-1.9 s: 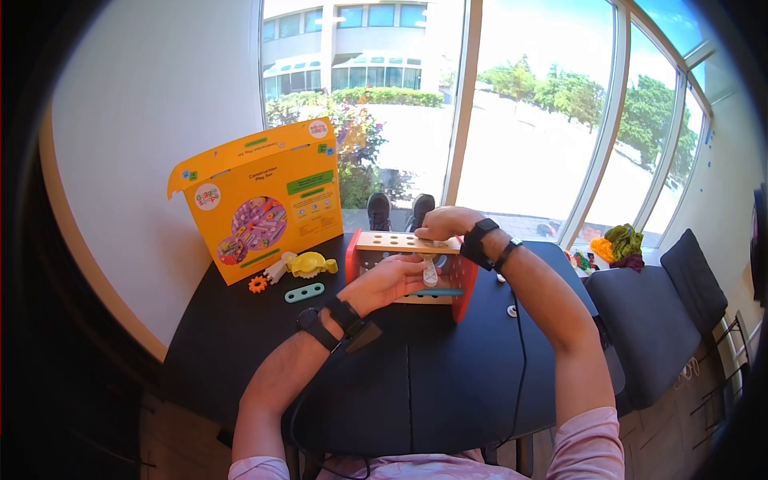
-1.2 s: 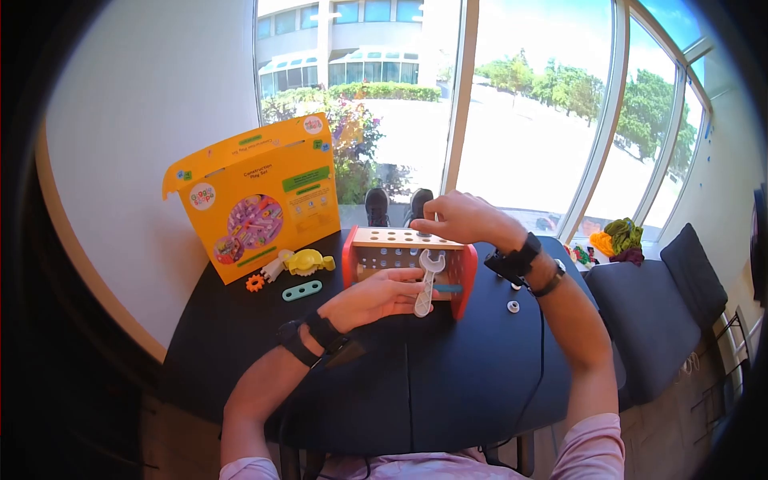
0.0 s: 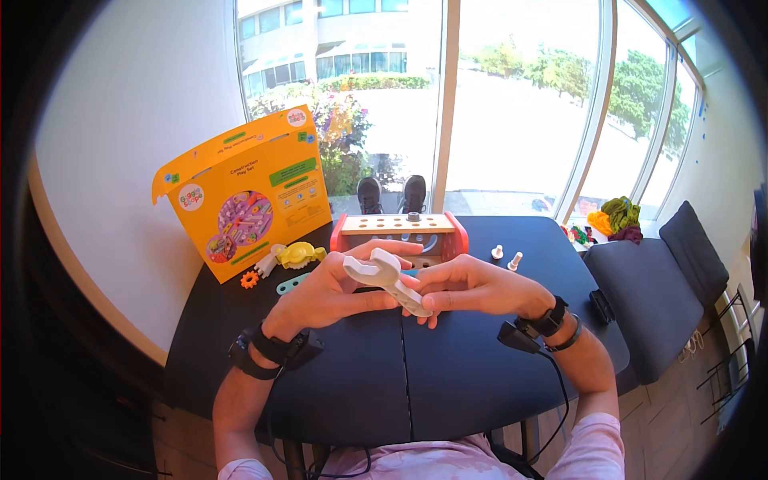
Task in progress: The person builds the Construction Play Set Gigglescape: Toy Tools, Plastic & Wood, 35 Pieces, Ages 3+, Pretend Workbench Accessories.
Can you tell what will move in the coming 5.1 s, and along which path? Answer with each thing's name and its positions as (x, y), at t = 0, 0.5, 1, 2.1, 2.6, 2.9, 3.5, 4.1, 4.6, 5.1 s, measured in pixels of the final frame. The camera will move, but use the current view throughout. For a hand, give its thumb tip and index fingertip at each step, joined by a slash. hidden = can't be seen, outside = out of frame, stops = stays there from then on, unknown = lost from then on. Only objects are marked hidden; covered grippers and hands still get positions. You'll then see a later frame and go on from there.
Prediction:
gray toy wrench: (390, 281) (474, 208) (539, 274) stops
left hand: (393, 302)/(413, 277) (351, 269)/(359, 245) (313, 227)/(319, 225) (350, 295)/(346, 265) (332, 290)/(325, 265) (278, 267)/(273, 249) (263, 265)/(260, 255) (269, 269)/(266, 259) (272, 280)/(267, 268) (290, 290)/(287, 277)
right hand: (424, 301)/(401, 303) (493, 235)/(491, 224) (546, 280)/(555, 279) (454, 283)/(456, 255) (480, 270)/(478, 254) (519, 271)/(511, 265) (515, 289)/(507, 288) (511, 292)/(505, 289) (510, 292)/(506, 288) (515, 267)/(511, 261)

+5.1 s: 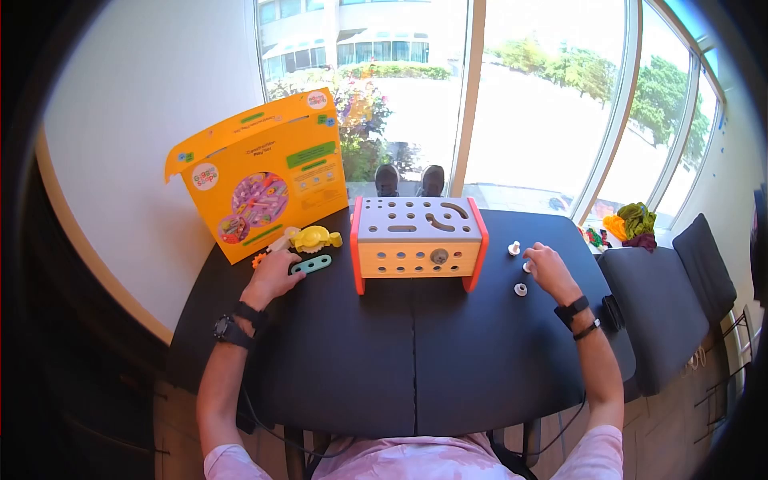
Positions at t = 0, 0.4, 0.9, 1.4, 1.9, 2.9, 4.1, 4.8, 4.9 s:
orange gear: (259, 260) (259, 260) (259, 268) (318, 246) (386, 241) (402, 257) stops
long cream bolt: (528, 264) (531, 263) (533, 255) (514, 257) (495, 266) (416, 290) (402, 266) stops
left hand: (302, 274)/(300, 261) (256, 265)/(250, 248) (261, 276)/(256, 260) (310, 243)/(309, 229) (379, 242)/(380, 230) (394, 257)/(392, 248) (392, 269)/(398, 230) (386, 268)/(393, 228) (385, 269)/(393, 228)
right hand: (531, 264)/(528, 258) (528, 263)/(533, 262) (527, 253)/(528, 261) (520, 255)/(510, 262) (507, 263)/(486, 265) (423, 301)/(412, 285) (401, 269)/(405, 234) (419, 299)/(429, 289) (429, 318)/(454, 318)

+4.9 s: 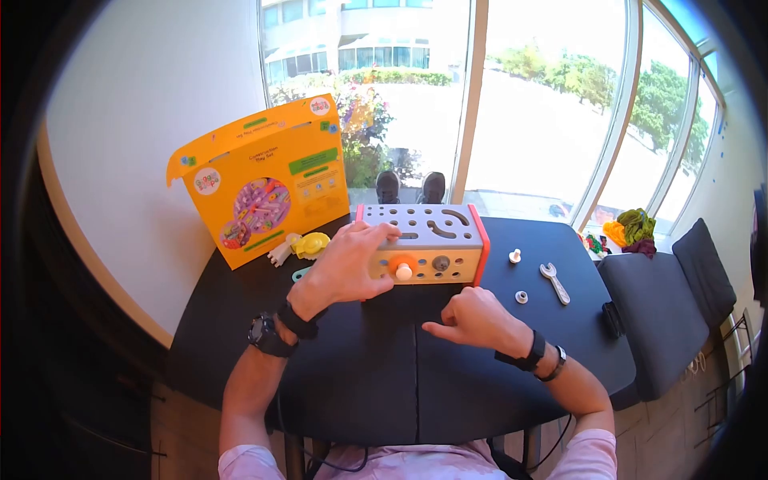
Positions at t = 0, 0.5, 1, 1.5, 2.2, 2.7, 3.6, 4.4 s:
short cream bolt: (515, 256) (515, 256) (515, 256) (513, 272) (494, 213) (471, 224) (468, 228) (468, 230)
left hand: (387, 277)/(396, 236) (384, 277)/(394, 240) (328, 222)/(333, 190) (299, 251)/(297, 236) (362, 242)/(363, 208) (381, 243)/(383, 232) stops
right hand: (431, 326)/(455, 326) (487, 300)/(498, 300) (522, 262)/(506, 243) (515, 275)/(516, 269) (497, 217)/(493, 202) (472, 232)/(474, 223) (483, 209)/(479, 223) (474, 232)/(472, 222)

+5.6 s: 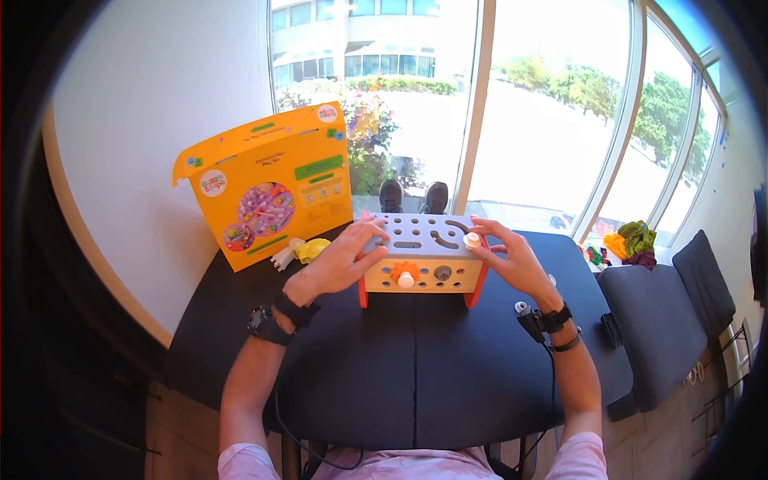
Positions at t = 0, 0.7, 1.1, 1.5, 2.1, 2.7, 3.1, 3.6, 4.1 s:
short cream bolt: (472, 241) (469, 207) stops
yellow toy circular saw: (310, 251) (315, 251) (319, 243) (352, 183) (375, 196) (376, 197) (390, 200) (416, 204) (417, 226)
left hand: (380, 250)/(380, 235) (293, 265)/(281, 252) (295, 254)/(285, 252) (369, 207)/(370, 199) (377, 216)/(378, 206) (378, 219)/(377, 208) (381, 224)/(363, 219) (396, 231)/(377, 225) (404, 276)/(375, 236)
right hand: (476, 247)/(474, 223) (532, 269)/(529, 256) (509, 270)/(511, 240) (455, 272)/(468, 215) unknown

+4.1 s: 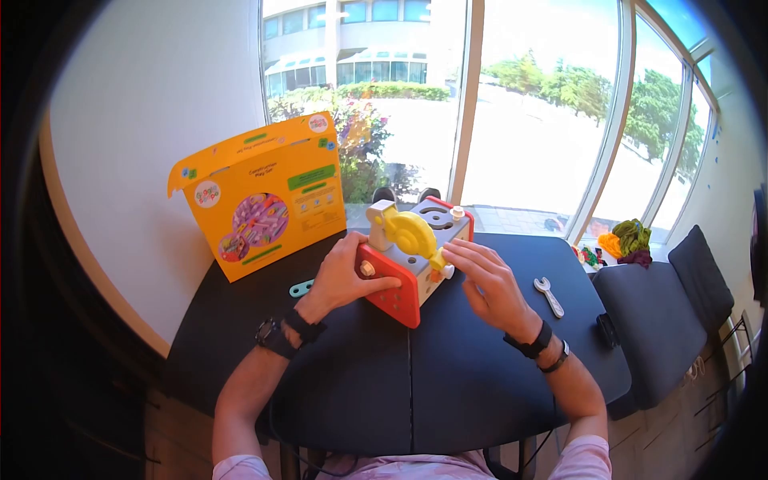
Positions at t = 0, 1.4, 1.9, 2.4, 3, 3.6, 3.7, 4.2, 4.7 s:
gray toy wrench: (550, 296) (550, 296) (550, 296) (550, 296) (550, 296) (550, 296) (550, 296) (542, 297) (458, 286)
yellow toy circular saw: (409, 234) (410, 213) stops
teal three-hole strip: (304, 288) (381, 267) (407, 258) stops
gray toy nut: hidden hidden hidden hidden (515, 312) (429, 309) stops
left hand: (397, 284)/(368, 245) (371, 284)/(371, 262) (398, 272)/(395, 253) (395, 271)/(390, 251) (362, 306)/(357, 297) (369, 322)/(363, 311) stops
right hand: (472, 277)/(449, 250) (445, 276)/(440, 255) (439, 265)/(433, 257) (448, 261)/(444, 252) (517, 317)/(514, 311) (447, 324)/(429, 306) (461, 317)/(447, 302) (552, 289)/(544, 278) (476, 292)/(473, 292)

